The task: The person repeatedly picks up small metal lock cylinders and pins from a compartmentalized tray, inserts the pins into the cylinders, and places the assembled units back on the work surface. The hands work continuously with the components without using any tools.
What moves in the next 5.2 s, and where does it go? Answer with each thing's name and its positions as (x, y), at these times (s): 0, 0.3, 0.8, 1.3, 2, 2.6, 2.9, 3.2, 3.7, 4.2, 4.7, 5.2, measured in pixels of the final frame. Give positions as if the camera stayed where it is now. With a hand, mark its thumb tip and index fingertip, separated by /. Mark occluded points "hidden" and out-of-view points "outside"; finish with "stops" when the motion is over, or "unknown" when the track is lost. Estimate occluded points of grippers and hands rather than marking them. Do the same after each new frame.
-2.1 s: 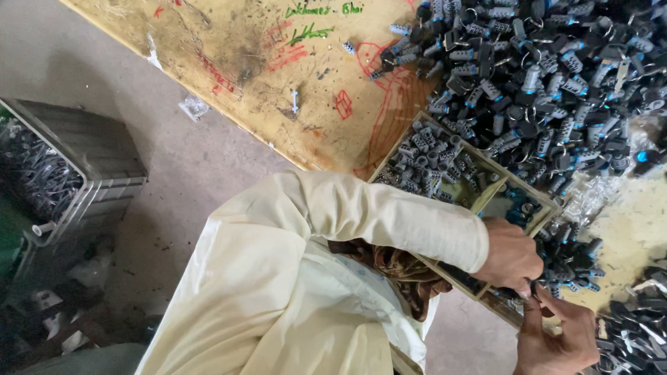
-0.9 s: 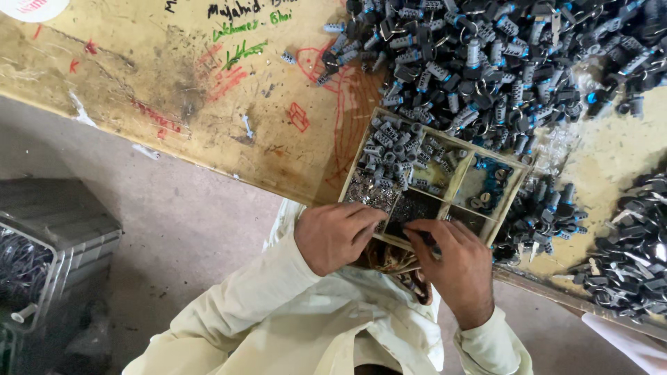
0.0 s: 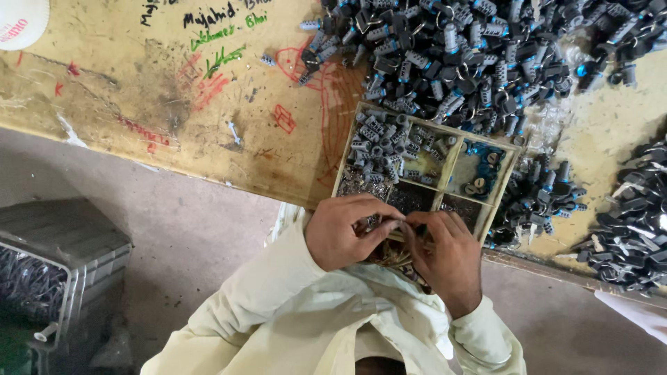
small metal lock plate: (399, 221) (413, 224) (418, 228) (420, 231) (418, 230) (416, 235) (444, 246) (445, 245) (428, 246) (391, 215) (428, 235) (415, 242)
thin metal pin: hidden hidden hidden hidden hidden (440, 232) (449, 252) (452, 252) (433, 247) hidden hidden hidden
left hand: (391, 225)/(395, 215) (402, 230)/(410, 218) (409, 229)/(417, 222) (408, 231)/(417, 225) (407, 234)/(414, 222) (408, 240)/(411, 231) (433, 245)/(439, 244) (436, 243)/(445, 249) (423, 245)/(429, 242) (387, 221)/(389, 214) (417, 237)/(418, 232) (410, 253)/(403, 239)
right hand: (413, 229)/(420, 221) (416, 232)/(421, 225) (426, 238)/(426, 231) (430, 238)/(428, 237) (422, 239)/(429, 236) (447, 237)/(454, 233) (454, 252)/(468, 247) (450, 251)/(465, 250) (425, 252)/(448, 243) (435, 177)/(443, 160) (436, 256)/(449, 245) (427, 252)/(432, 235)

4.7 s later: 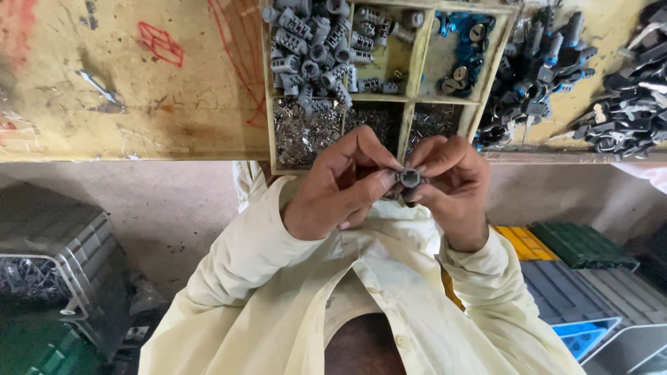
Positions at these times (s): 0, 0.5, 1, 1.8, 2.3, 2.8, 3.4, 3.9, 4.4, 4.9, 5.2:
grey slotted lock cylinder: (410, 179) (391, 184) (388, 166) (381, 164) (407, 186) (414, 214) (479, 131) (469, 123) (493, 116) (504, 96) (504, 96)
blue lock cap: hidden hidden hidden (445, 97) (408, 183) (414, 220) (486, 136) (477, 126) (501, 120) (508, 105) (508, 105)
black-headed keys on ring: hidden hidden hidden hidden hidden hidden (490, 128) (491, 133) (499, 135) (508, 126) (508, 126)
left hand: (381, 184)/(383, 174) (381, 194)/(368, 181) (386, 183)/(380, 159) (385, 186)/(395, 158) (412, 202)/(426, 174) (434, 235)/(451, 216) (515, 151)/(528, 126) (511, 136)/(519, 110) (551, 131)/(551, 105) (613, 351)/(660, 344) (553, 341)/(576, 318)
right hand: (414, 190)/(429, 170) (404, 182)/(403, 166) (405, 169)/(408, 150) (446, 102)/(461, 92) (437, 193)/(445, 176) (450, 221)/(455, 207) (532, 141)/(551, 120) (538, 137)/(563, 130) (544, 132)/(568, 123) (428, 156)/(433, 139) (401, 153)/(405, 142)

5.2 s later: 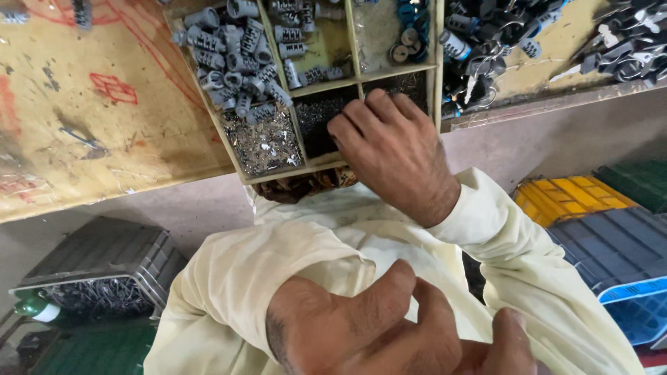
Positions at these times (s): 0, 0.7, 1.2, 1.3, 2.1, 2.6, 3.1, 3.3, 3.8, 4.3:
small metal lock plate: hidden hidden hidden hidden (276, 153) (293, 151) (319, 167) (318, 169) (324, 170) (322, 159)
left hand: (471, 332)/(495, 304) (261, 167)/(253, 161) (258, 166)/(247, 158) (257, 166)/(246, 159) (275, 165)/(268, 152) (293, 166)/(288, 143) (311, 176)/(317, 148) (309, 176)/(312, 158) (316, 184)/(315, 166) (320, 174)/(315, 155)
right hand: (344, 136)/(342, 125) (326, 151)/(322, 140) (324, 146)/(321, 137) (325, 146)/(322, 137) (336, 148)/(336, 137) (343, 149)/(345, 141) (341, 168)/(339, 157) (340, 169)/(336, 159) (340, 166)/(348, 151) (383, 124)/(382, 120)

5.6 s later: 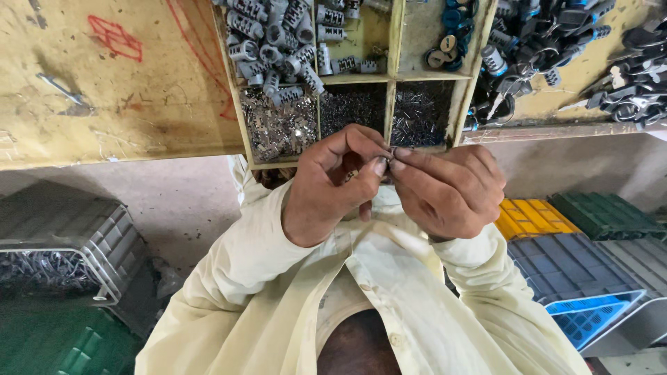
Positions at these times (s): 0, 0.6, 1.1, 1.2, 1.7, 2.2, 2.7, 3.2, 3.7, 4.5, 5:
grey slotted lock cylinder: hidden hidden outside outside (322, 25) (362, 179) (347, 182) (368, 161) (340, 153) (377, 151) (378, 210)
blue lock cap: hidden hidden hidden hidden hidden hidden hidden hidden hidden (388, 144) (383, 214)
small metal lock plate: (387, 158) (332, 186) (296, 157) (296, 153) (309, 159) (344, 180) (340, 178) hidden hidden hidden hidden
left hand: (378, 171)/(378, 167) (327, 190)/(322, 176) (294, 175)/(293, 159) (290, 170)/(288, 155) (307, 172)/(295, 156) (341, 195)/(330, 181) (341, 193)/(323, 177) (354, 180)/(351, 161) (341, 177)/(344, 150) (367, 176)/(377, 140) (374, 228)/(380, 219)
right hand: (395, 158)/(406, 168) (342, 187)/(337, 182) (323, 173)/(314, 151) (343, 58)/(350, 40) (349, 51)/(361, 37) (368, 180)/(374, 161) (366, 173)/(351, 163) (368, 166)/(378, 143) (422, 74)/(429, 53) (409, 149)/(407, 142) (396, 209)/(391, 200)

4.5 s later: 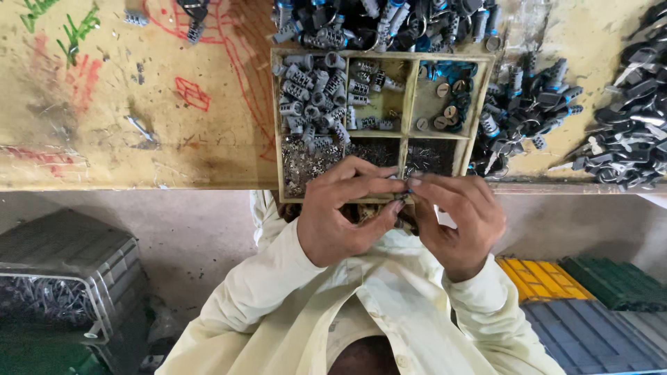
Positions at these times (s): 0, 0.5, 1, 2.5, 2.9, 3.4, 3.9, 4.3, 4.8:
grey slotted lock cylinder: (401, 187) (401, 236) (499, 179) (503, 151) (554, 97) hidden hidden hidden hidden
blue lock cap: (409, 185) (403, 244) (500, 183) (505, 154) (554, 108) hidden hidden hidden hidden
black-headed keys on ring: hidden hidden hidden (511, 166) (558, 128) hidden hidden hidden hidden
small metal lock plate: hidden hidden hidden hidden hidden hidden hidden (336, 190) (355, 180)
left hand: (392, 209)/(401, 180) (395, 254)/(402, 245) (484, 194)/(499, 171) (509, 161)/(504, 144) (535, 157)/(536, 96) (348, 181)/(344, 167) (342, 196)/(337, 183) (332, 199)/(325, 184) (345, 197)/(350, 181)
right hand: (426, 191)/(424, 184) (414, 243)/(410, 234) (520, 176)/(539, 149) (506, 169)/(522, 160) (559, 126)/(579, 114) (416, 197)/(422, 179) (390, 184)/(386, 166) (383, 192)/(388, 179) (393, 190)/(398, 180)

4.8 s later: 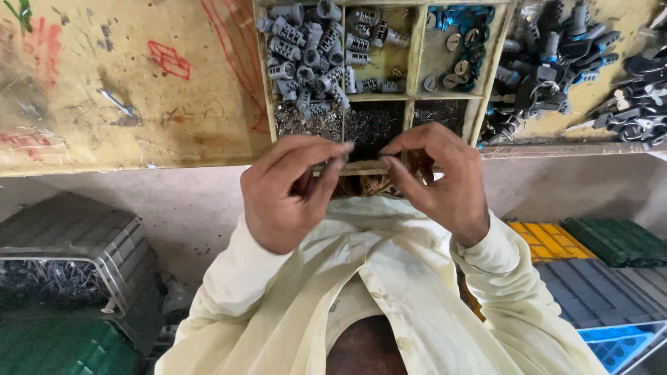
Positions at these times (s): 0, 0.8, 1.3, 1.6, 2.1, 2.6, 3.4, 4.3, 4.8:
small metal lock plate: (346, 153) (392, 166) (392, 167) (386, 163) (378, 163) (390, 163) (390, 172) (385, 163) (405, 172)
left hand: (335, 174)/(341, 156) (378, 172)/(386, 157) (378, 174)/(387, 160) (374, 173)/(384, 158) (369, 171)/(372, 164) (378, 171)/(381, 161) (381, 181)/(382, 160) (376, 174)/(377, 157) (394, 180)/(395, 163)
right hand: (391, 162)/(395, 150) (405, 171)/(402, 162) (403, 172)/(405, 163) (395, 173)/(406, 158) (401, 157)/(409, 148) (415, 156)/(402, 145) (395, 178)/(404, 165) (399, 152)/(428, 144) (426, 142)/(432, 140)

